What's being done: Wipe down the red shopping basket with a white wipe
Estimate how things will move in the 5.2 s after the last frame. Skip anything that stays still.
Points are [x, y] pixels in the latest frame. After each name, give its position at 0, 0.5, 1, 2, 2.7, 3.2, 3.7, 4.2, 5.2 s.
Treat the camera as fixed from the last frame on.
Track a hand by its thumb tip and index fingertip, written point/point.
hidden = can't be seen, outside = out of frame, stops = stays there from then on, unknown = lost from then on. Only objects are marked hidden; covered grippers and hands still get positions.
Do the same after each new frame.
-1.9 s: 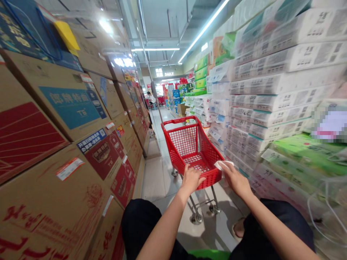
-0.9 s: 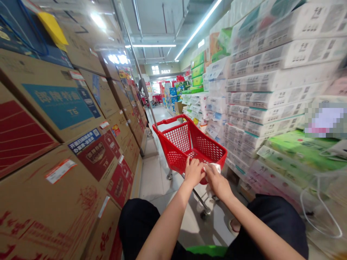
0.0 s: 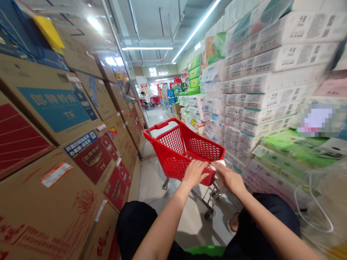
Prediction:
red shopping basket cart: [187, 153] [189, 153] [185, 156] [180, 159] [179, 158] [180, 158] [182, 159] stops
white wipe: [218, 165] [221, 165] [224, 164] [218, 170] [223, 177] [207, 168] [210, 169] [224, 164] [218, 163]
left hand: [208, 173]/[208, 164] [200, 163]/[201, 157] [205, 165]/[206, 157] [199, 164]/[203, 159] [200, 163]/[204, 158] [202, 163]/[204, 158] [206, 168]/[207, 158] [213, 173]/[209, 158] [210, 169]/[209, 157]
right hand: [219, 173]/[212, 164] [222, 172]/[218, 161] [226, 168]/[222, 160] [217, 166]/[216, 159] [229, 172]/[227, 166] [210, 167]/[208, 157] [208, 167]/[209, 157] [225, 168]/[220, 156] [220, 167]/[218, 157]

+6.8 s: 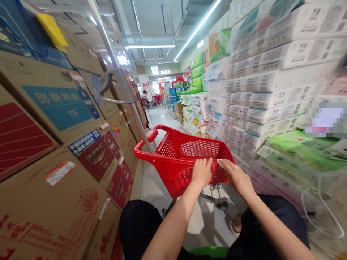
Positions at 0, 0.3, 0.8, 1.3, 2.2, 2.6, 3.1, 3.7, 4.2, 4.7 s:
white wipe: [221, 163] [223, 166] [228, 164] [211, 165] [226, 166] [216, 166] [208, 168] [209, 168] [223, 167] [223, 165]
left hand: [211, 171]/[212, 158] [211, 171]/[212, 158] [200, 165]/[199, 159] [201, 165]/[199, 161] [202, 165]/[200, 161] [207, 166]/[204, 163] stops
right hand: [230, 173]/[221, 160] [227, 174]/[222, 159] [235, 174]/[228, 161] [218, 175]/[208, 161] [229, 176]/[224, 160] [224, 177]/[216, 161] [216, 177]/[208, 161] [218, 177]/[209, 161] [225, 175]/[220, 160] [228, 175]/[221, 161]

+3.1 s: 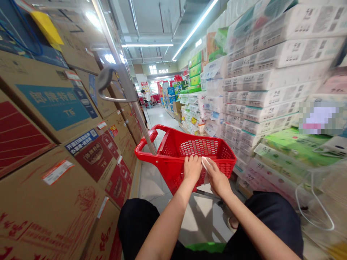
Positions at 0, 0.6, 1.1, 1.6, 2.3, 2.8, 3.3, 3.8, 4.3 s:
white wipe: [206, 166] [207, 166] [220, 165] [220, 163] [208, 163] [208, 165] [209, 167] [209, 169] [209, 165]
right hand: [214, 174]/[205, 159] [215, 174]/[206, 159] [223, 173]/[218, 158] [225, 173]/[218, 158] [214, 171]/[205, 159] [212, 171]/[205, 158] [211, 169]/[205, 157] [209, 168]/[205, 157] [212, 171]/[205, 158]

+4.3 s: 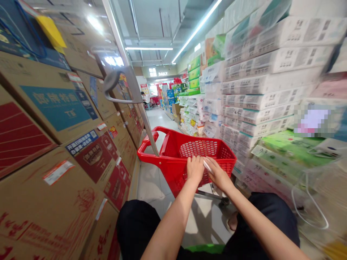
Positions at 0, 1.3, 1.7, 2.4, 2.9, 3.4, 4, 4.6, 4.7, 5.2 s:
white wipe: [207, 166] [198, 167] [215, 164] [210, 165] [212, 165] [187, 165] [191, 167] [214, 164] [212, 164] [208, 164]
left hand: [202, 162]/[202, 161] [195, 161]/[194, 156] [198, 165]/[192, 155] [199, 163]/[194, 155] [194, 165]/[195, 156] [184, 160]/[183, 153] [187, 159]/[187, 153] [190, 161]/[187, 159] [186, 160]/[184, 158] [194, 168]/[198, 158]
right hand: [210, 172]/[204, 159] [203, 173]/[197, 158] [218, 172]/[212, 158] [213, 172]/[206, 158] [217, 173]/[209, 158] [193, 173]/[185, 157] [196, 173]/[189, 157] [218, 170]/[212, 156] [215, 171]/[209, 157] [214, 173]/[206, 159]

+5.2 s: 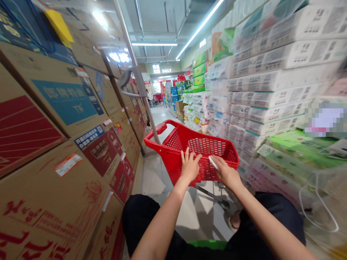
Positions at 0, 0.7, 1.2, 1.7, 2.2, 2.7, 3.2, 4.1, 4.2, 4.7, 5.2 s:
white wipe: [213, 162] [213, 170] [214, 176] [203, 180] [212, 176] [212, 179] [208, 182] [226, 172] [221, 176] [218, 176] [221, 171]
left hand: [199, 166]/[203, 156] [189, 160]/[190, 155] [197, 159]/[190, 155] [194, 166]/[190, 154] [189, 164]/[188, 153] [200, 166]/[200, 161] [200, 167]/[201, 166] [198, 167]/[199, 168] [198, 166]/[199, 168] [203, 169]/[203, 169] [209, 175]/[207, 175]
right hand: [220, 171]/[211, 157] [221, 180]/[211, 164] [219, 184]/[211, 169] [211, 190]/[200, 173] [219, 184]/[209, 169] [218, 184]/[209, 171] [216, 189]/[206, 172] [230, 180]/[222, 165] [227, 183]/[219, 167] [224, 184]/[216, 167] [227, 179]/[219, 164]

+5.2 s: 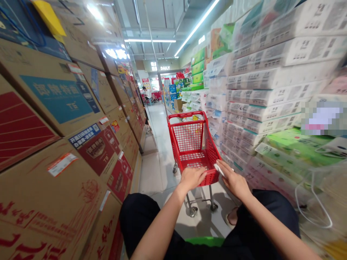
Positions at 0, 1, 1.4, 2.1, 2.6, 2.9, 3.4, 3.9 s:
white wipe: [219, 169] [224, 167] [202, 177] [204, 179] [218, 170] [199, 178] [211, 174] [209, 174]
left hand: [207, 174]/[205, 173] [201, 175]/[197, 174] [200, 175]/[197, 168] [202, 175]/[201, 165] [204, 177]/[198, 167] [197, 173]/[196, 164] [202, 174]/[198, 165] [203, 176]/[199, 166]
right hand: [225, 177]/[217, 162] [227, 172]/[223, 160] [209, 183]/[201, 169] [209, 183]/[201, 171] [222, 177]/[216, 166] [204, 184]/[198, 171] [214, 182]/[208, 168] [216, 180]/[208, 169]

